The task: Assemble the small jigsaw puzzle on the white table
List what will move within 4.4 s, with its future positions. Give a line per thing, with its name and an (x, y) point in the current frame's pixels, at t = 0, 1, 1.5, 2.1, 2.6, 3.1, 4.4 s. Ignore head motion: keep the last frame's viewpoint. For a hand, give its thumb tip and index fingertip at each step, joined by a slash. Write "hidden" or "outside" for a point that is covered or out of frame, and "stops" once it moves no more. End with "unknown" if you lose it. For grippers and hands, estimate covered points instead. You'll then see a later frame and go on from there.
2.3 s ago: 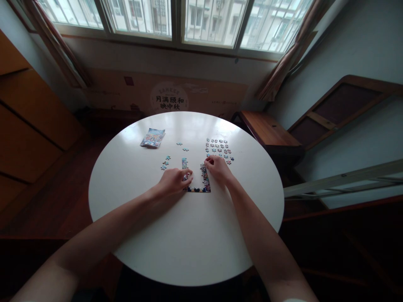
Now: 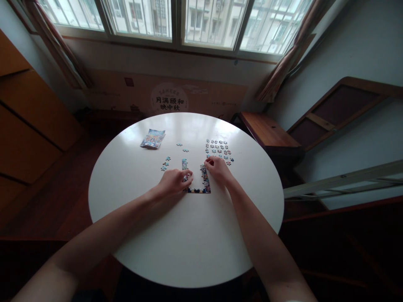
left hand: (192, 178)/(191, 176) (192, 179)/(191, 176) (192, 178)/(191, 176) (192, 179)/(191, 176) (175, 163)/(170, 160) (167, 164)/(162, 165) (173, 160)/(172, 159)

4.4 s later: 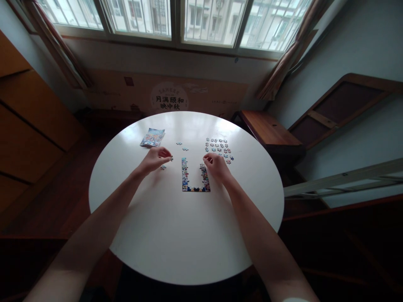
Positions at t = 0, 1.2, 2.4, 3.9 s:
small light-blue puzzle piece: (171, 159) (201, 160) (202, 163) (202, 163)
left hand: (172, 159)/(171, 158) (203, 194)/(210, 176) (203, 196)/(209, 175) (169, 157)/(166, 157)

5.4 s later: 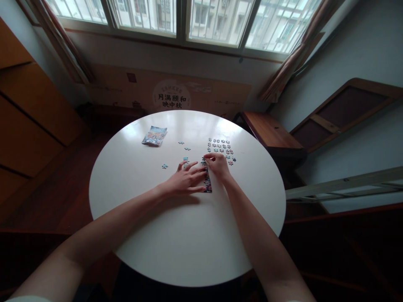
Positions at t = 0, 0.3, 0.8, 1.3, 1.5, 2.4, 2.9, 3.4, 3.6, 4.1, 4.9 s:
left hand: (206, 190)/(209, 175) (205, 189)/(209, 174) (205, 189)/(209, 174) (205, 188)/(209, 174) (203, 182)/(205, 170) (186, 164)/(188, 159) (166, 163)/(162, 163) (167, 168)/(162, 166) (166, 167)/(164, 166) (164, 163)/(163, 161) (170, 160)/(166, 159)
right hand: (206, 158)/(203, 157) (207, 158)/(203, 158) (206, 160)/(201, 161) (206, 161)/(200, 162) (206, 161)/(200, 162) (209, 161)/(202, 160) (209, 160)/(203, 159) (208, 160)/(202, 159) (208, 160)/(202, 160) (208, 160)/(202, 160) (196, 147)/(193, 146)

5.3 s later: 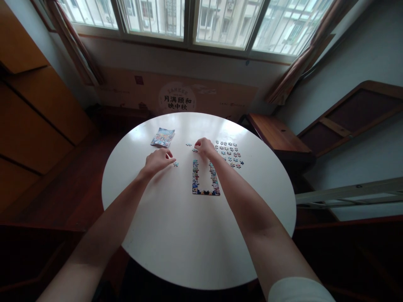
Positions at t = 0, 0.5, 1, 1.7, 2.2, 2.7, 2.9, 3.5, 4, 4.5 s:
small sky-blue puzzle piece: (195, 151) (193, 150) (194, 151) (195, 151) (195, 151) (199, 157) (198, 160) stops
left hand: (176, 160)/(172, 160) (177, 160)/(173, 160) (188, 164)/(188, 161) (202, 178)/(198, 175) (193, 169)/(192, 165) (199, 171)/(197, 167) stops
right hand: (195, 147)/(194, 148) (190, 146)/(191, 145) (194, 152)/(195, 150) (197, 153)/(196, 151) (198, 153)/(197, 151) (203, 158)/(199, 157) (203, 160)/(199, 159) (200, 161)/(198, 160) (202, 154)/(201, 155) (197, 152)/(194, 150)

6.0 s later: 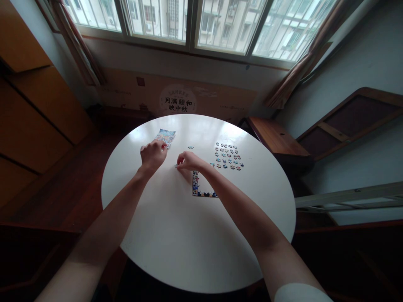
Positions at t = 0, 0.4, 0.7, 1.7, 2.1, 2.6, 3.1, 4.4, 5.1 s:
small blue-green puzzle piece: (177, 166) (177, 163) (200, 154) (201, 159) (200, 163) (200, 164) (198, 154) stops
small sky-blue puzzle piece: (191, 147) (191, 147) (191, 147) (191, 147) (191, 147) (191, 147) (191, 147) (200, 162) (201, 162)
left hand: (165, 147)/(165, 146) (170, 148)/(169, 148) (193, 163)/(194, 161) (196, 169)/(197, 168) (197, 170)/(198, 168) stops
right hand: (178, 168)/(177, 166) (181, 165)/(177, 162) (197, 152)/(196, 151) (204, 157)/(201, 155) (201, 164)/(200, 163) (201, 164)/(200, 163) (201, 154)/(199, 153) (201, 163)/(200, 162) (200, 163)/(199, 163)

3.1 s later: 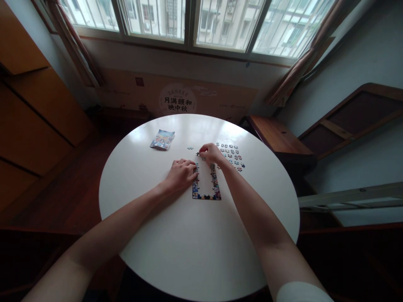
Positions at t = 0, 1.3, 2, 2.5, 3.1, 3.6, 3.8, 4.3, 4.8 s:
small sky-blue puzzle piece: (190, 148) (200, 163) (200, 164) (204, 158) (205, 162) stops
right hand: (201, 154)/(199, 153) (201, 164)/(200, 163) (200, 164)/(199, 164) (206, 156)/(204, 156) (204, 161)/(204, 161) (205, 163)/(204, 161) stops

